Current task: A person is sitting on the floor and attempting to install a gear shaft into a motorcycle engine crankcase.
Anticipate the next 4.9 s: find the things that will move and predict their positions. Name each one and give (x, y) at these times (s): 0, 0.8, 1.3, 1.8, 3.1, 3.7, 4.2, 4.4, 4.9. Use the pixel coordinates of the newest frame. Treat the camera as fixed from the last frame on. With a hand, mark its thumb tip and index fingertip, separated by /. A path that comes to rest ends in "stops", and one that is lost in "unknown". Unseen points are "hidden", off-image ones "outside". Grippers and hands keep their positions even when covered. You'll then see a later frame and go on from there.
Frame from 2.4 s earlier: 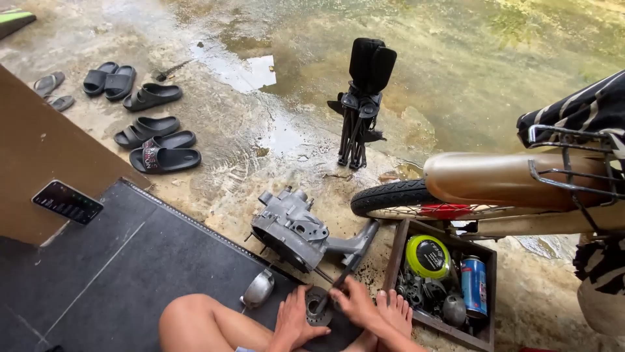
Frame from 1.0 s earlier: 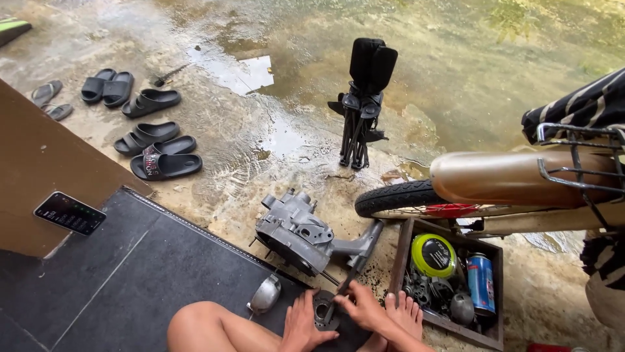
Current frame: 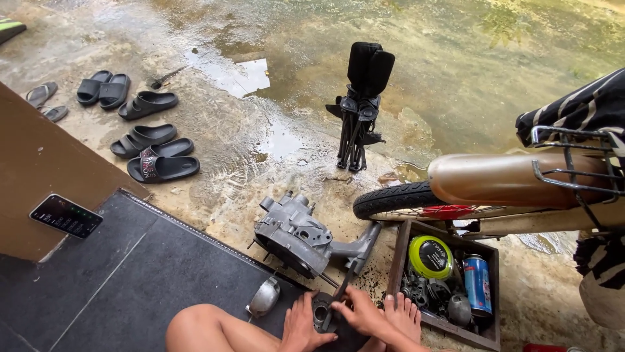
dark gray rolled sandpaper strip: (341, 291) (352, 280) (349, 287) (348, 292) (328, 319) (347, 293) (351, 282) (351, 284) (337, 302)
left hand: (336, 338)/(316, 296) (339, 339)/(318, 298) (342, 339)/(319, 289) (328, 317)/(327, 308) (334, 329)/(309, 283) (323, 334)/(327, 309) (309, 307)/(315, 297) (302, 301)/(308, 299) (303, 305)/(300, 304)
right hand: (332, 305)/(335, 301) (343, 287)/(345, 283) (340, 294)/(344, 289) (338, 295)/(342, 296) (359, 316)/(349, 300) (354, 309)/(349, 289) (357, 296)/(354, 280) (358, 299)/(356, 282) (349, 310)/(342, 301)

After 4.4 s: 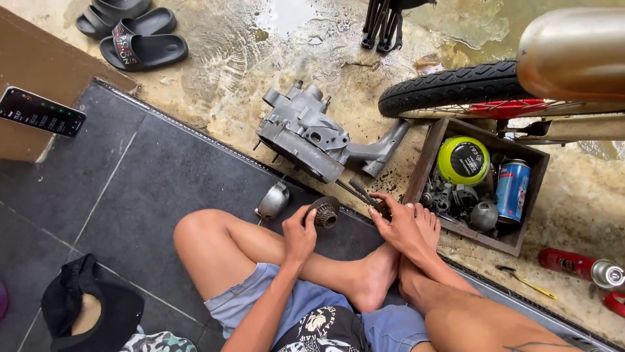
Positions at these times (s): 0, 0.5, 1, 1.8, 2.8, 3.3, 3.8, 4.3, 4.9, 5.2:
round dark metal gear: (325, 212) (327, 221) (326, 220) (327, 219) (321, 220) (325, 215) (326, 216) (338, 213) (333, 221) (332, 221)
dark gray rolled sandpaper strip: (366, 196) (349, 212) (346, 213) (341, 217) (318, 216) (326, 209) (331, 207) (360, 198) (348, 204) (347, 205)
left hand: (311, 208)/(318, 206) (312, 212)/(310, 209) (336, 225)/(311, 208) (334, 230)/(320, 210) (318, 216)/(319, 211) (322, 210)/(323, 206) (332, 227)/(320, 208) (334, 211)/(334, 205) (323, 206)/(329, 217) (329, 222)/(322, 215)
right hand: (373, 212)/(373, 193) (362, 220)/(355, 210) (357, 219)/(352, 218) (343, 220)/(346, 222) (326, 222)/(323, 220) (340, 215)/(340, 212) (346, 206)/(339, 207) (355, 215)/(362, 193) (348, 216)/(348, 212) (346, 218)/(348, 212)

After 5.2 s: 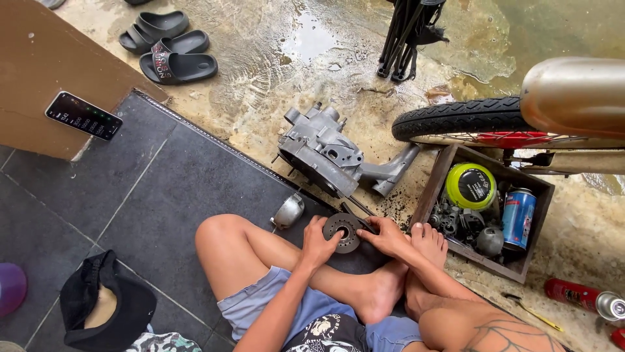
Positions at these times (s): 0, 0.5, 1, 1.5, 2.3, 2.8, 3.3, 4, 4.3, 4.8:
dark gray rolled sandpaper strip: (357, 218) (340, 219) (332, 227) (332, 232) (336, 243) (335, 242) (337, 243) (337, 225) (341, 232) (339, 227)
left hand: (341, 233)/(333, 226) (339, 228)/(332, 217) (341, 229)/(337, 216) (339, 232)/(332, 214) (353, 254)/(335, 213) (351, 257)/(335, 211) (350, 257)/(333, 213) (352, 250)/(333, 208) stops
right hand: (357, 230)/(358, 226) (357, 226)/(348, 221) (357, 233)/(344, 228) (353, 243)/(342, 235) (353, 248)/(342, 239) (354, 248)/(344, 241) (352, 246)/(343, 239) (355, 231)/(345, 227) (350, 233)/(353, 235) (407, 236)/(425, 220)

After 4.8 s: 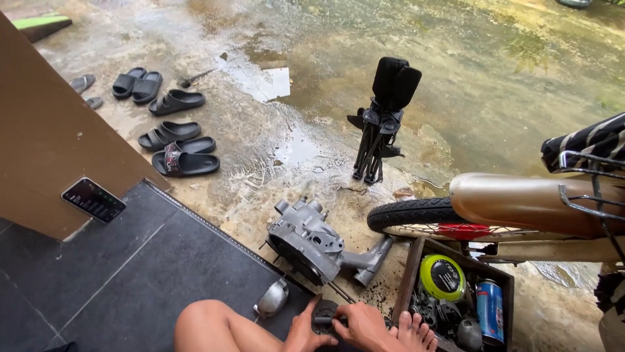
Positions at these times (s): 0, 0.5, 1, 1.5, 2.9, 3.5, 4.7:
dark gray rolled sandpaper strip: (324, 320) (322, 331) (322, 331) (320, 326) (323, 329) stops
right hand: (391, 331)/(406, 313) (332, 332)/(337, 333) (330, 335)/(335, 334) (330, 330)/(333, 329) (333, 331)/(335, 331) (331, 335)/(333, 335) (331, 336)/(332, 336)

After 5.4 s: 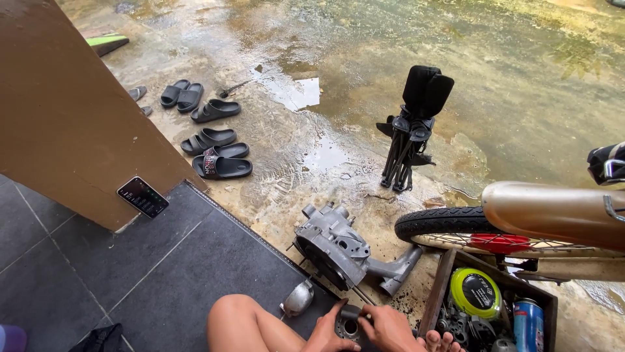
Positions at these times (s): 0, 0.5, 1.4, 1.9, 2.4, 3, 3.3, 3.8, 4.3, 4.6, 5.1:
dark gray rolled sandpaper strip: (352, 312) (346, 323) (352, 312) (343, 330) (343, 335) (344, 332) (347, 325) (345, 331) (343, 335) (343, 334) (344, 330)
right hand: (360, 318)/(363, 321) (358, 327)/(356, 326) (360, 317)/(363, 318) (354, 333)/(357, 334) (352, 336)/(357, 340) (354, 335)/(358, 337) (357, 328)/(357, 328) (355, 332)/(351, 333) (353, 337)/(347, 335) (352, 336)/(346, 334) (354, 334)/(357, 338)

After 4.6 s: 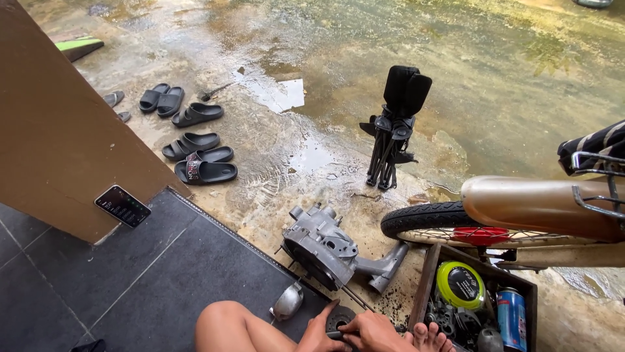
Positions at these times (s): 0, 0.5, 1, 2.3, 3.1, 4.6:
dark gray rolled sandpaper strip: (335, 334) (336, 330) (340, 316) (337, 334) (342, 313) (340, 319)
right hand: (343, 336)/(338, 334) (345, 334)/(349, 337) (350, 322)/(344, 321) (345, 337)/(340, 332) (351, 319)/(345, 317) (351, 326)/(346, 323)

